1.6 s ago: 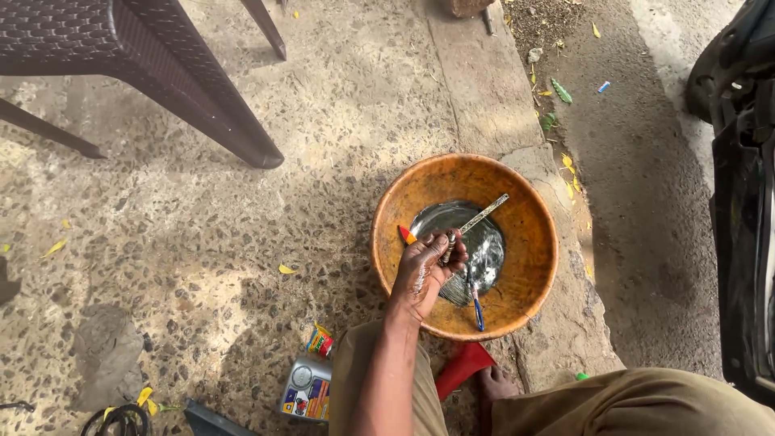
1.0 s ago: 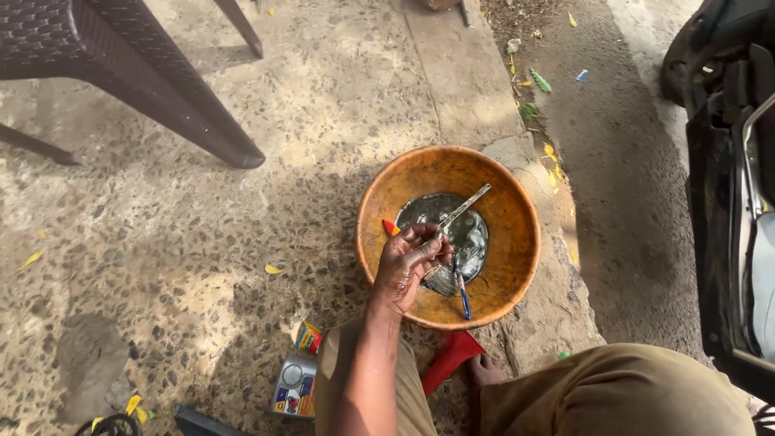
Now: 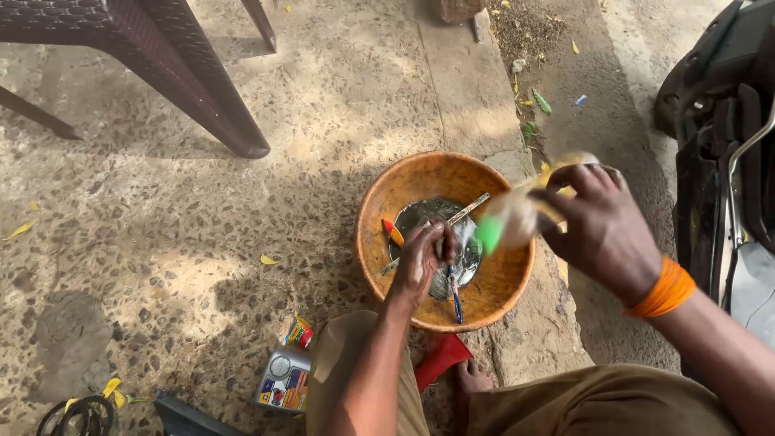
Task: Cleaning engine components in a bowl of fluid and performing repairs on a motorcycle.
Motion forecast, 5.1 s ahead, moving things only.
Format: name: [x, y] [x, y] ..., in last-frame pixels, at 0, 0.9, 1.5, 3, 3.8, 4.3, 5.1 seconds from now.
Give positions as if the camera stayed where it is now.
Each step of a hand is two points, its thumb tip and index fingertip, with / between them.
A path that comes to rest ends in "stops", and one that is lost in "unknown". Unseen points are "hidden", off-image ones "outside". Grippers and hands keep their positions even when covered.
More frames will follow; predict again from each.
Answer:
clear plastic bottle with green cap: [539, 200] [627, 141] [591, 190] [595, 195] [648, 143] [662, 126] [616, 134]
spark plug: [441, 240] [458, 229] [461, 222] [459, 220] [510, 197] [459, 218] [460, 206]
left hand: [440, 230]/[451, 232] [460, 232]/[469, 225] [462, 230]/[466, 212] [453, 224]/[463, 218] [509, 210]/[518, 180] [462, 219]/[467, 203] [458, 218]/[456, 203]
right hand: [533, 220]/[536, 195] [579, 172]/[589, 154] [548, 219]/[580, 175] [549, 220]/[573, 183] [642, 148]/[634, 147] [655, 140]/[632, 141] [581, 157]/[595, 132]

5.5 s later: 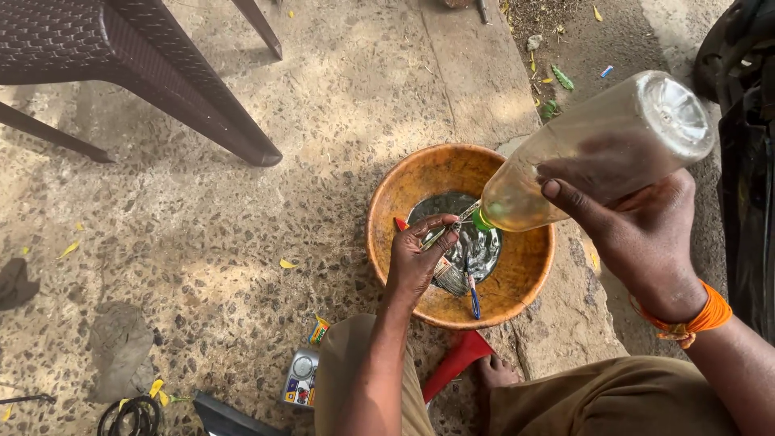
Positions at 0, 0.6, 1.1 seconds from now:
clear plastic bottle with green cap: [596, 153] [591, 157] [609, 143]
left hand: [456, 237]/[454, 220] [455, 232]/[458, 217] [466, 254]/[463, 231]
right hand: [549, 185]/[564, 157] [599, 153]/[587, 151] [631, 139]/[607, 133]

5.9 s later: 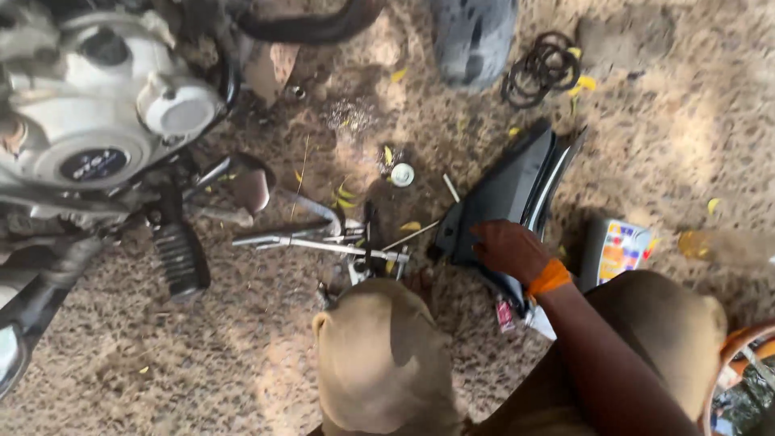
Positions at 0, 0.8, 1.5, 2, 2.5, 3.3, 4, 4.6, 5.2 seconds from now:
spark plug: hidden hidden hidden hidden [220, 170] [211, 106] hidden hidden hidden
tubular metal spark plug wrench: hidden [340, 290] [309, 294] [239, 257] [319, 150] [288, 126] outside outside outside
right hand: [477, 247]/[475, 232] [488, 286]/[488, 287] [501, 215]/[498, 213] [361, 151]/[338, 135] [322, 155]/[306, 144] [325, 155]/[316, 123] outside outside outside

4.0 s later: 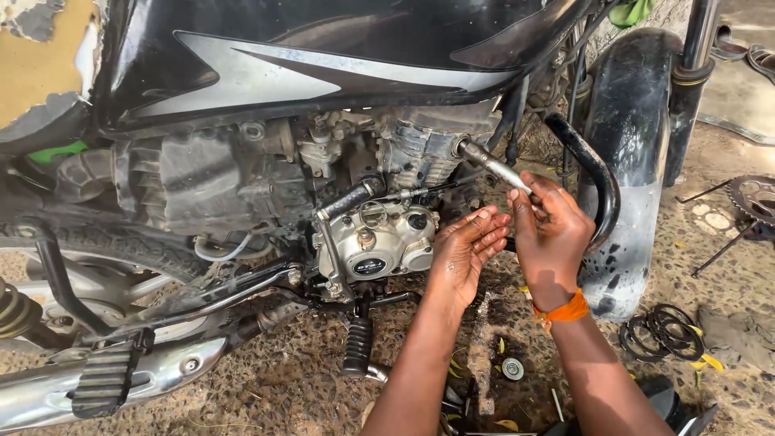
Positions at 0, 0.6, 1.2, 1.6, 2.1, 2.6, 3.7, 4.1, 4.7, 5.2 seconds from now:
tubular metal spark plug wrench: [496, 167] [483, 164] [487, 148] [489, 133] [502, 134] [498, 132] [502, 116] [490, 111] [492, 126] [491, 132]
left hand: [484, 214]/[495, 209] [468, 218]/[476, 215] [467, 208]/[474, 208] [468, 198]/[475, 197] [476, 195]/[481, 194] [464, 195]/[471, 194] [468, 184]/[471, 183] [468, 182]/[471, 181] [475, 189]/[468, 174] [474, 189]/[470, 181]
right hand: [519, 195]/[524, 175] [490, 173]/[487, 154] [476, 150]/[495, 148] [482, 136]/[498, 146] [491, 137]/[513, 129] [492, 125]/[505, 133] [498, 117]/[511, 126] [502, 119]/[505, 115] [491, 127]/[509, 136] [481, 133]/[504, 130]

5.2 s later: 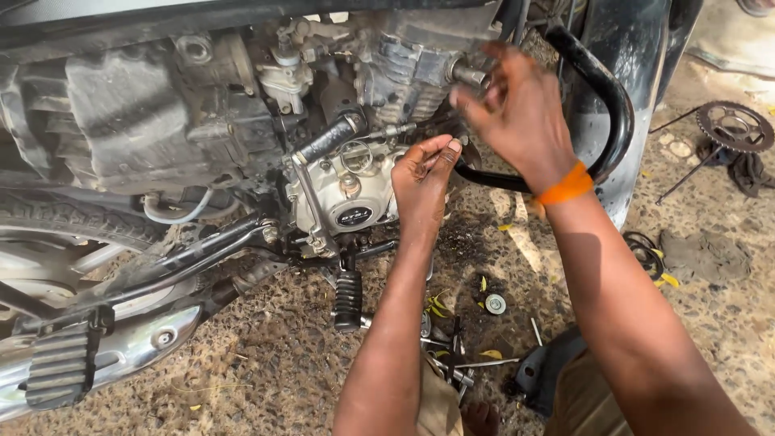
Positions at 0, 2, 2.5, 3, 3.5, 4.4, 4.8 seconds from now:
tubular metal spark plug wrench: [471, 76] hidden hidden hidden hidden [499, 93] [468, 112]
green-handled screwdriver: hidden hidden hidden hidden hidden [477, 211] [429, 214]
left hand: [455, 146]/[450, 136] [427, 144]/[427, 135] unknown
right hand: [461, 79]/[488, 72] [462, 228]/[464, 223] [560, 237]/[555, 223] [443, 371]/[440, 368] [439, 387]/[437, 387] [512, 145]/[513, 156] [463, 126]/[474, 97]

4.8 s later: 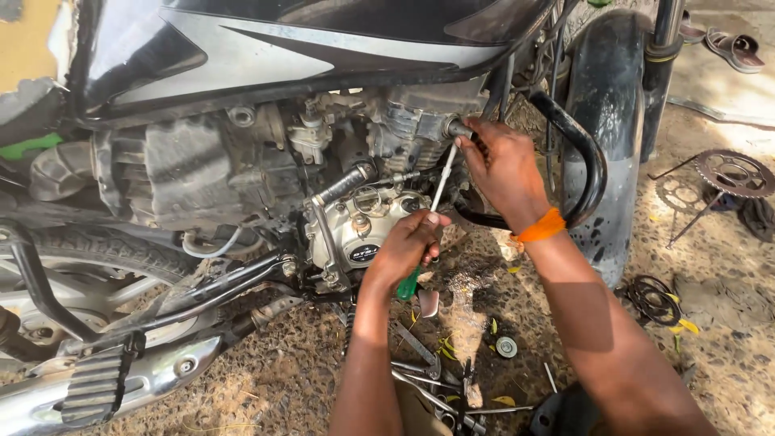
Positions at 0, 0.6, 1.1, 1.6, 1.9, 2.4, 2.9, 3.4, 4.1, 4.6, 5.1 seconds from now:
tubular metal spark plug wrench: [463, 131] [458, 138] [449, 148] [450, 151] [452, 147] [446, 149] [456, 154] [478, 259] [501, 386] stops
green-handled screwdriver: [430, 220] [443, 223] [449, 221] [462, 215] [462, 214] [446, 200] [445, 202] [496, 315] hidden hidden hidden
black spark plug cap with cable: hidden hidden hidden hidden hidden hidden hidden [489, 161] [489, 161] [504, 163] [450, 152]
left hand: [436, 215]/[447, 225] [447, 223]/[458, 235] [455, 216]/[463, 225] [467, 214]/[476, 208] [466, 200]/[475, 197] [449, 197]/[458, 192] [451, 199]/[453, 199] [483, 289]/[477, 290] [477, 280]/[453, 278] [474, 253]/[470, 250] [472, 255]/[467, 253]
right hand: [458, 141]/[467, 118] [461, 150]/[459, 124] [447, 162]/[447, 131] [452, 167]/[454, 132] [456, 160]/[468, 122] [451, 152]/[470, 149] [458, 154]/[473, 152] [492, 274]/[485, 265] [524, 171]/[551, 139] [542, 161]/[547, 141] [477, 151]/[484, 148]

